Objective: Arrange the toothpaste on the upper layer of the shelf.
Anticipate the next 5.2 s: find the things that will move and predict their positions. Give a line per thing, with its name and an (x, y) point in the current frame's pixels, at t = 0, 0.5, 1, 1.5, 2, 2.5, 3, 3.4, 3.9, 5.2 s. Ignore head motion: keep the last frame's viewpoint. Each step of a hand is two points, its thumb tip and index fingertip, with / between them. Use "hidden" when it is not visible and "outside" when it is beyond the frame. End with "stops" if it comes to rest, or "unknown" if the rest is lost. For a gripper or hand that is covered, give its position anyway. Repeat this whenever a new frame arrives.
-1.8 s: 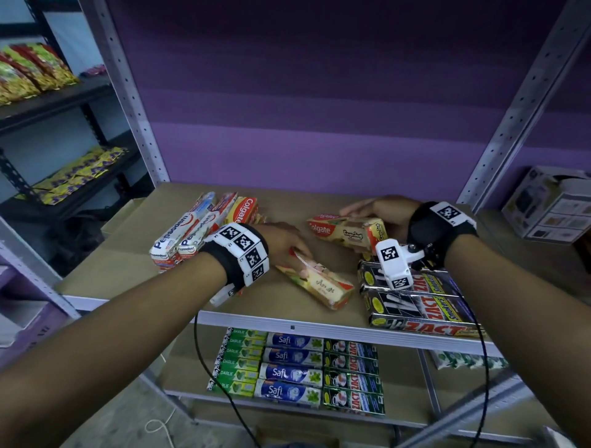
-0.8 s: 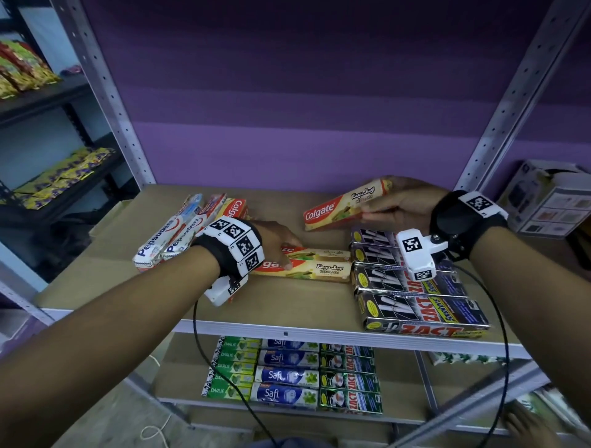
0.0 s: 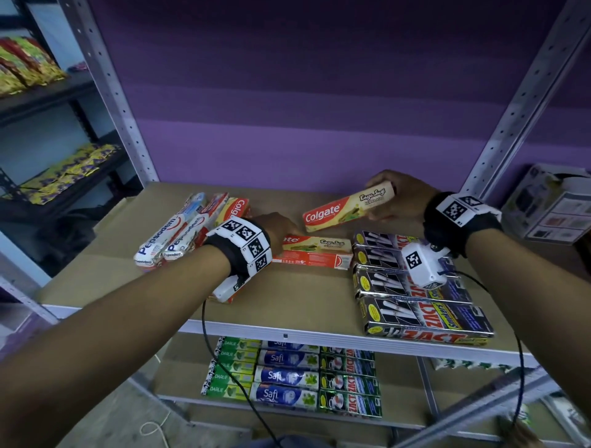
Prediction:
red and cream Colgate toothpaste pack: (348, 206) (338, 209) (309, 220) (308, 225) (302, 227) (299, 225) (300, 225) (294, 228) stops
red and cream Colgate toothpaste pack: (309, 252) (309, 251) (307, 249) (307, 250) (301, 250) (298, 249) (299, 250) (294, 246) stops
red and cream Colgate toothpaste pack: (231, 213) (231, 213) (231, 213) (231, 213) (231, 213) (237, 213) (238, 216) (249, 213) (273, 195) (292, 202)
left hand: (285, 248)/(306, 235) (282, 248)/(301, 229) (280, 250)/(286, 230) (283, 250)/(286, 229) (283, 249)/(286, 232) (256, 222)/(235, 205) (239, 236)/(235, 210) (248, 220)/(230, 193) (279, 208)/(261, 166) (265, 181)/(248, 170)
right hand: (369, 218)/(365, 191) (360, 222)/(365, 197) (336, 233)/(328, 213) (317, 239)/(318, 220) (322, 263)/(313, 231) (319, 264)/(311, 233) (319, 265)/(311, 233) (284, 217)/(294, 217) (287, 168)/(292, 167) (308, 248)/(308, 216)

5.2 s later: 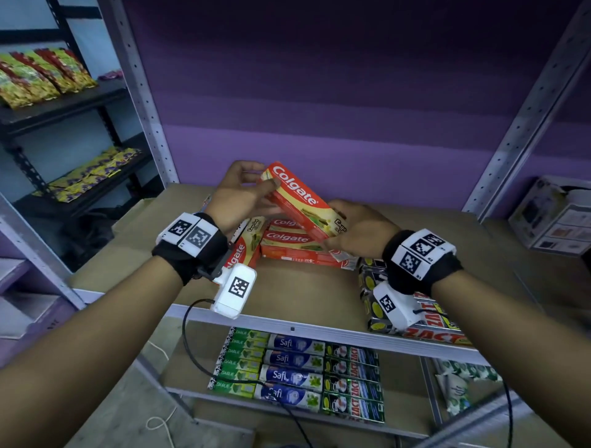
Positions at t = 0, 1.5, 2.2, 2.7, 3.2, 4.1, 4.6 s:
red and cream Colgate toothpaste pack: (304, 201) (302, 263) (303, 264) stops
red and cream Colgate toothpaste pack: (243, 246) (243, 246) (243, 246) (246, 252) (242, 247) (286, 221) (294, 309)
left hand: (280, 182)/(265, 172) (269, 264)/(275, 241) (270, 255)/(274, 243) (257, 266)/(251, 242) (248, 249)/(242, 231) (271, 232)/(284, 197) (273, 293)/(295, 264)
right hand: (316, 245)/(318, 216) (335, 284)/(322, 243) (330, 281)/(323, 244) (313, 272)/(306, 242) (314, 271)/(306, 240) (336, 229)/(334, 198) (339, 304)/(336, 273)

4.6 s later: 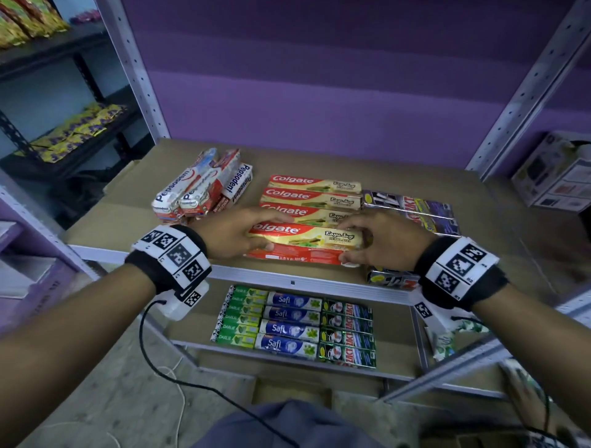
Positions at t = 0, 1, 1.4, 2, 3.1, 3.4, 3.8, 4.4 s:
red and cream Colgate toothpaste pack: (315, 185) (307, 181) (305, 181) (307, 182) (304, 189) stops
red and cream Colgate toothpaste pack: (309, 216) (309, 216) (309, 216) (309, 216) (302, 225) (307, 226) (310, 225) (312, 228)
red and cream Colgate toothpaste pack: (305, 241) (306, 254) (306, 256) (306, 256) (304, 256) (307, 256) (308, 256) (312, 256)
left hand: (273, 247)/(296, 218) (273, 243)/(262, 226) (275, 243)/(266, 209) (274, 244)/(270, 214) (275, 245)/(273, 215) (282, 235)/(277, 214) (290, 236)/(285, 212) (299, 265)/(318, 225)
right hand: (340, 258)/(337, 228) (316, 194)/(316, 184) (310, 194)/(304, 180) (311, 197)/(306, 183) (312, 207)/(305, 190) (312, 213)/(311, 192) (322, 223)/(318, 197) (399, 290)/(385, 223)

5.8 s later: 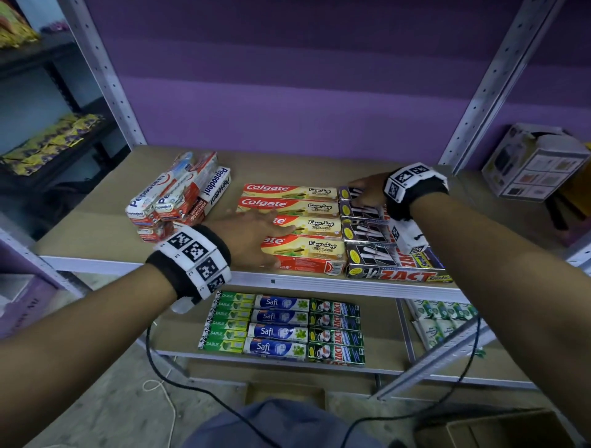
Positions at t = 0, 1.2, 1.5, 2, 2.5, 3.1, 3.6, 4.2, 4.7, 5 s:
red and cream Colgate toothpaste pack: (291, 224) (275, 221) stops
red and cream Colgate toothpaste pack: (292, 252) (304, 256) (306, 255) (289, 250) stops
Pepsodent toothpaste pack with blue end: (159, 187) (159, 187) (159, 187) (159, 187) (159, 187) (151, 184) (141, 185) (90, 191) (77, 187) (56, 184)
red and white Pepsodent toothpaste pack: (187, 186) (187, 186) (187, 186) (187, 186) (187, 186) (180, 189) (177, 189) (169, 189) (161, 189) (149, 181)
left hand: (283, 263)/(296, 225) (348, 263)/(336, 223) (349, 264)/(333, 225) (259, 206)/(260, 196) (140, 179)/(142, 167) (163, 179)/(161, 187) (154, 188)/(153, 188) (98, 195)/(93, 191) (107, 204)/(94, 188) (92, 194)/(83, 188)
right hand: (349, 202)/(345, 185) (393, 283)/(364, 217) (389, 275)/(364, 215) (312, 206)/(314, 190) (207, 168)/(202, 158) (180, 180)/(188, 168) (178, 184)/(187, 171) (178, 186)/(182, 169) (164, 186)/(177, 180) (164, 181)/(172, 174)

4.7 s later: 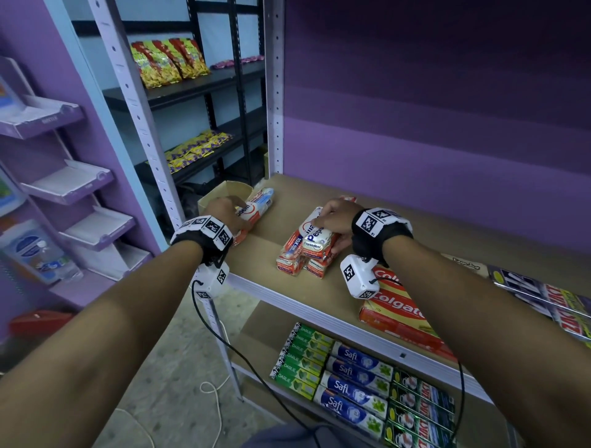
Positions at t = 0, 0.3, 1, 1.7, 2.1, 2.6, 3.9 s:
Pepsodent toothpaste pack with blue end: (251, 212) (244, 209) (226, 205) (231, 201) (251, 205) stops
red and white Pepsodent toothpaste pack: (323, 232) (322, 225) (241, 220) (247, 222) (259, 215) (276, 204) (276, 204)
red and white Pepsodent toothpaste pack: (297, 247) (297, 247) (297, 247) (297, 247) (297, 247) (307, 238) (296, 249)
red and white Pepsodent toothpaste pack: (324, 259) (324, 259) (324, 259) (324, 259) (324, 259) (335, 242) (341, 249)
left hand: (251, 224)/(244, 207) (244, 214)/(238, 206) (217, 218)/(226, 212) (248, 217)/(247, 212) (296, 225)/(296, 221) (310, 240)/(310, 218) (291, 243)/(310, 231)
right hand: (309, 223)/(319, 218) (311, 218)/(318, 213) (242, 211)/(248, 207) (280, 207)/(269, 208) (347, 212)/(335, 211) (349, 230)/(341, 221) (331, 249)/(338, 239)

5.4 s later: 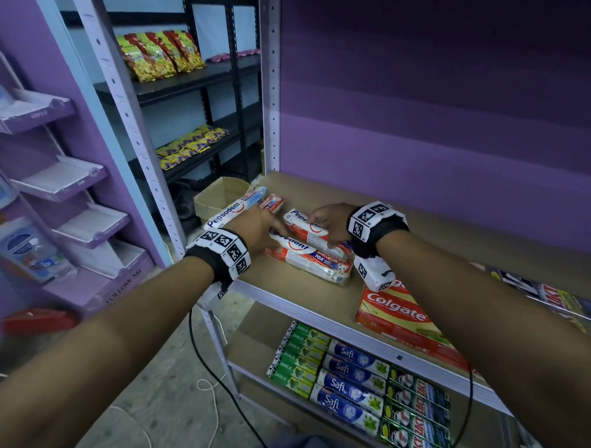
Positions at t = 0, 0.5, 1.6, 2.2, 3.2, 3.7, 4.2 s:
red and white Pepsodent toothpaste pack: (268, 206) (268, 206) (268, 206) (268, 206) (268, 206) (268, 206) (236, 225)
red and white Pepsodent toothpaste pack: (307, 259) (308, 259) (313, 259) (319, 237) (328, 230) (303, 231) (303, 231)
red and white Pepsodent toothpaste pack: (316, 235) (319, 239) (316, 237) (321, 219) (328, 211) (333, 212) (337, 213)
left hand: (277, 245)/(288, 235) (278, 247)/(287, 234) (282, 238)/(292, 230) (292, 229)/(297, 215) (297, 209)/(294, 203) (238, 206)/(229, 203) (228, 220)/(225, 206)
right hand: (334, 246)/(312, 221) (332, 239)/(321, 232) (340, 281)/(333, 252) (349, 258)/(336, 226) (341, 216)/(334, 205) (286, 216)/(274, 202) (256, 224)/(245, 208)

